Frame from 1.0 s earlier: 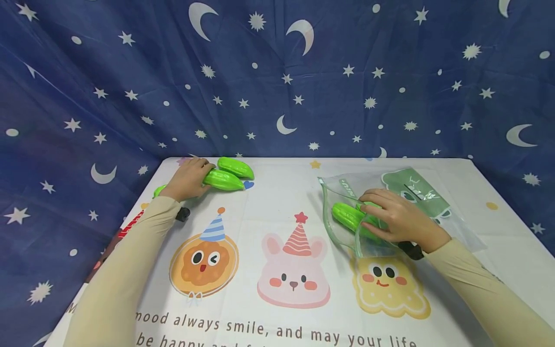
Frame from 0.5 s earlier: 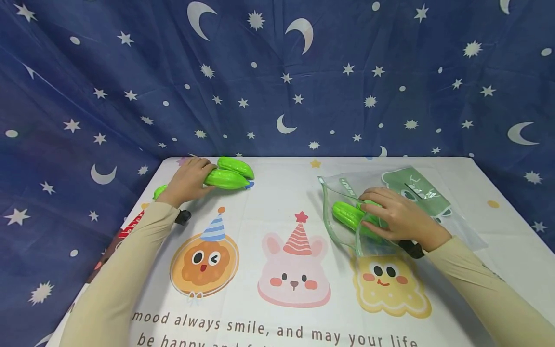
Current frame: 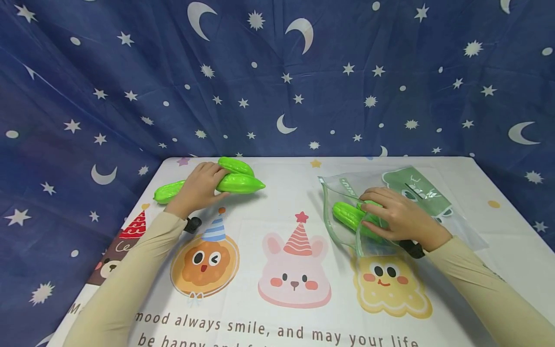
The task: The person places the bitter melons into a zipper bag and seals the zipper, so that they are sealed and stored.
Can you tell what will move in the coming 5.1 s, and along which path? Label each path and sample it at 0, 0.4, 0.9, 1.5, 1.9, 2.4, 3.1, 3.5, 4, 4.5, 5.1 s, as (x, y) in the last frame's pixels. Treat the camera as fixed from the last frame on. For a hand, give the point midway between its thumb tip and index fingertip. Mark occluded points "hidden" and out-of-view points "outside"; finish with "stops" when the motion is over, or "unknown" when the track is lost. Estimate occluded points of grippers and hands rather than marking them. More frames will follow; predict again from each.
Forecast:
green bitter melon: (238, 183) (255, 191) (279, 202) (299, 208) (308, 212) (319, 212) (334, 213) (342, 214) (343, 210) (349, 219) (352, 220)
left hand: (229, 183) (245, 191) (267, 202) (288, 207) (298, 209) (309, 209) (325, 210) (334, 211) (331, 204) (338, 208) (332, 209)

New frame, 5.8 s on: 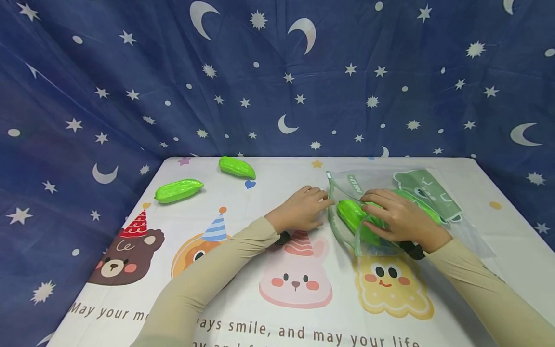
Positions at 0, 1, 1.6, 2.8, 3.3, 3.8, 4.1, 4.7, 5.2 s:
green bitter melon: (179, 191) (179, 191) (179, 191) (181, 189) (179, 191) (179, 190) (179, 191) (180, 189) (190, 183)
left hand: (327, 212) (274, 190) (238, 184) (182, 186) (173, 189) (168, 193) (167, 193) (167, 192) (179, 187)

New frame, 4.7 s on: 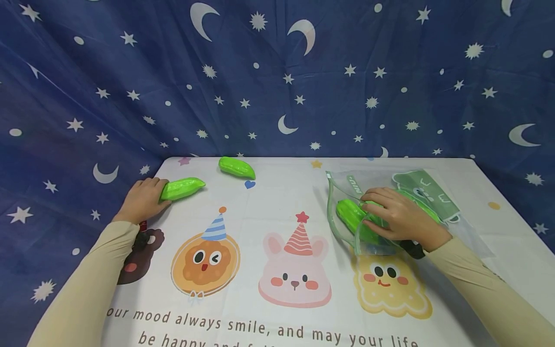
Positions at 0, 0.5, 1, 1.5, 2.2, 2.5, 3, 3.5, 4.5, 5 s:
green bitter melon: (180, 189) (190, 183) (206, 179) (228, 178) (258, 184) (273, 188) (290, 193) (305, 198) (318, 206) (329, 206)
left hand: (167, 192) (179, 187) (193, 181) (214, 180) (245, 184) (259, 187) (277, 191) (291, 196) (307, 204) (317, 205)

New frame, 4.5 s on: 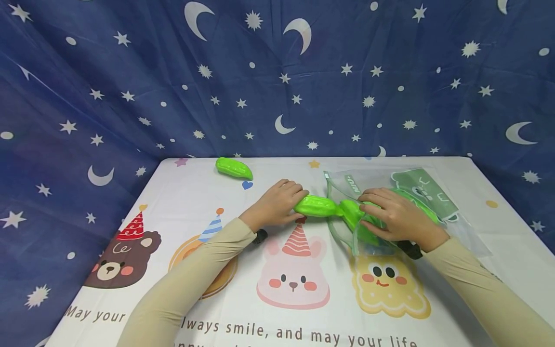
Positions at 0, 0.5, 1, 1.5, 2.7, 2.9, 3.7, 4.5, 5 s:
green bitter melon: (316, 206) (326, 207) (336, 207) (342, 211) (348, 212) (350, 214) (356, 215) stops
left hand: (304, 204) (314, 205) (324, 205) (330, 207) (336, 204) (337, 204) (334, 205) (302, 196) (269, 185)

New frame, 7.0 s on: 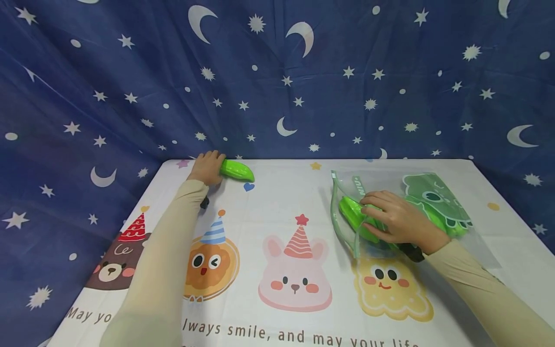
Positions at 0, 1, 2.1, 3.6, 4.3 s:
green bitter melon: (236, 171) (237, 171) (235, 173) (237, 174) (253, 183)
left hand: (221, 167) (224, 168) (221, 175) (223, 174) (240, 182)

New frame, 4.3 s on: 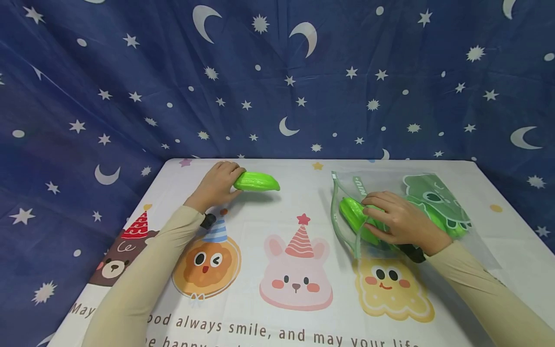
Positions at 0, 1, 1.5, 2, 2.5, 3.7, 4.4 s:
green bitter melon: (256, 182) (297, 196) (312, 205) (321, 209) (327, 210) (343, 212) (342, 222)
left hand: (242, 181) (283, 193) (299, 204) (309, 208) (314, 209) (330, 210) (332, 215)

